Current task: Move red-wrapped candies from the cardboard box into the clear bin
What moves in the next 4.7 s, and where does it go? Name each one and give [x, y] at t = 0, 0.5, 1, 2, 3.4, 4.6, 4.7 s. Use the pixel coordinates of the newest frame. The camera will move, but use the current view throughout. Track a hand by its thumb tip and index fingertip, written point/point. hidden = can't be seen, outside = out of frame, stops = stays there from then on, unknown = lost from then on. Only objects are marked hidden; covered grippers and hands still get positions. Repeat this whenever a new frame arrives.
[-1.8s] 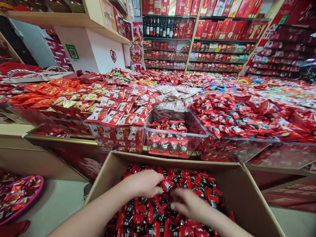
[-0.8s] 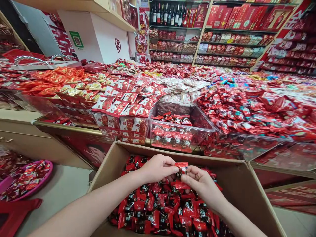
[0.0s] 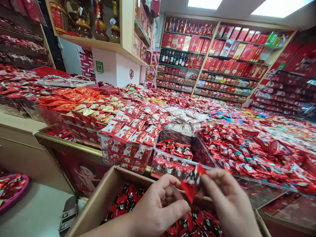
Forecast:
left hand: [190, 207]/[184, 193] [165, 182]/[167, 181] [164, 181]/[168, 182] [165, 181]/[168, 181] [174, 222]/[180, 214] [183, 209]/[180, 193] [183, 210]/[180, 194]
right hand: [204, 174]/[207, 174] [175, 137]/[176, 139] [179, 156]/[174, 144] [175, 149]/[166, 142] [162, 235]/[163, 232] [183, 214]/[182, 227] [183, 213]/[185, 228]

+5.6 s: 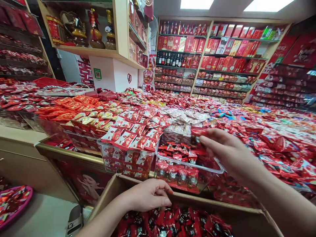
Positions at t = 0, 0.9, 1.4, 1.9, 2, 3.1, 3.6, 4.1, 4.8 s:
red and black wrapped candy: [198, 136] [167, 135] hidden hidden hidden hidden hidden hidden hidden
red and black wrapped candy: hidden hidden hidden hidden hidden [199, 208] [176, 143] [172, 145] hidden
red and black wrapped candy: hidden hidden hidden hidden hidden [169, 214] [171, 206] [172, 207] [183, 208]
left hand: [173, 204]/[174, 198] [171, 197]/[173, 194] [172, 195]/[172, 194] [176, 217]/[177, 206] [180, 232]/[179, 208] [175, 196]/[178, 208] [168, 221]/[180, 201] [169, 220]/[181, 202] [189, 221]/[190, 224]
right hand: [199, 143]/[201, 143] [165, 139]/[169, 138] unknown

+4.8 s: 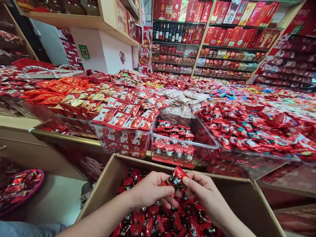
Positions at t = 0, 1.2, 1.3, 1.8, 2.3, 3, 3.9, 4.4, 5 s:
red and black wrapped candy: [175, 180] [178, 125] hidden hidden hidden hidden hidden hidden hidden
red and black wrapped candy: hidden hidden hidden hidden hidden [179, 188] [174, 185] [188, 108] hidden
left hand: [180, 190]/[182, 192] [169, 181]/[172, 189] [170, 184]/[172, 193] [162, 221]/[163, 225] [168, 223]/[168, 208] [178, 182]/[177, 180] [180, 189]/[175, 179] [174, 181]/[173, 181] [172, 198]/[175, 195]
right hand: [183, 176]/[184, 185] [173, 122]/[173, 124] [172, 123]/[173, 125] unknown

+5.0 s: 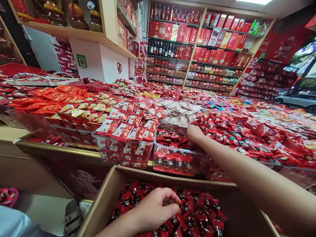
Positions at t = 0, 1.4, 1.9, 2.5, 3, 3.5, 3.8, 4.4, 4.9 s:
red and black wrapped candy: hidden hidden [180, 202] [188, 198] [185, 195] [182, 207] [201, 205] hidden hidden
right hand: [183, 133]/[186, 134] [168, 214]/[166, 214] [185, 208]/[181, 197] [194, 197]/[192, 203] [195, 198]/[192, 200] [186, 219]/[181, 206] [196, 205]/[193, 202] [183, 132]/[182, 134] [178, 149]/[179, 151]

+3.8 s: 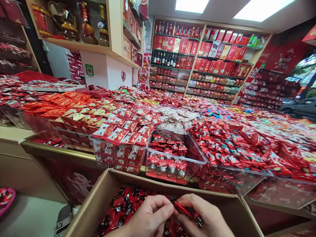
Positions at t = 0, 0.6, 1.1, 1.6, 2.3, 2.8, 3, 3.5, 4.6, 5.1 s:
red and black wrapped candy: hidden hidden hidden [162, 214] [166, 206] [171, 203] [192, 167] hidden hidden hidden
left hand: [173, 203]/[175, 214] [161, 191]/[163, 202] [157, 185]/[159, 194] [164, 191]/[166, 195] [165, 194]/[169, 185] [164, 192]/[168, 193] [163, 190]/[168, 198] [170, 203]/[169, 212] unknown
right hand: [183, 213]/[180, 209] [178, 139]/[178, 141] [169, 155]/[171, 157] [164, 214]/[168, 223] [173, 207]/[172, 207] [174, 208]/[173, 209] [192, 169]/[189, 164] [160, 147]/[157, 145] [163, 233]/outside unknown

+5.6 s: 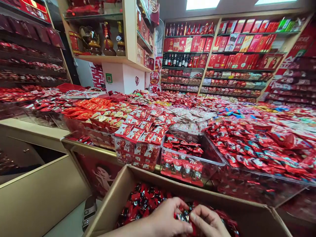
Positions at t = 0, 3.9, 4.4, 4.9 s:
red and black wrapped candy: [185, 217] hidden hidden [190, 206]

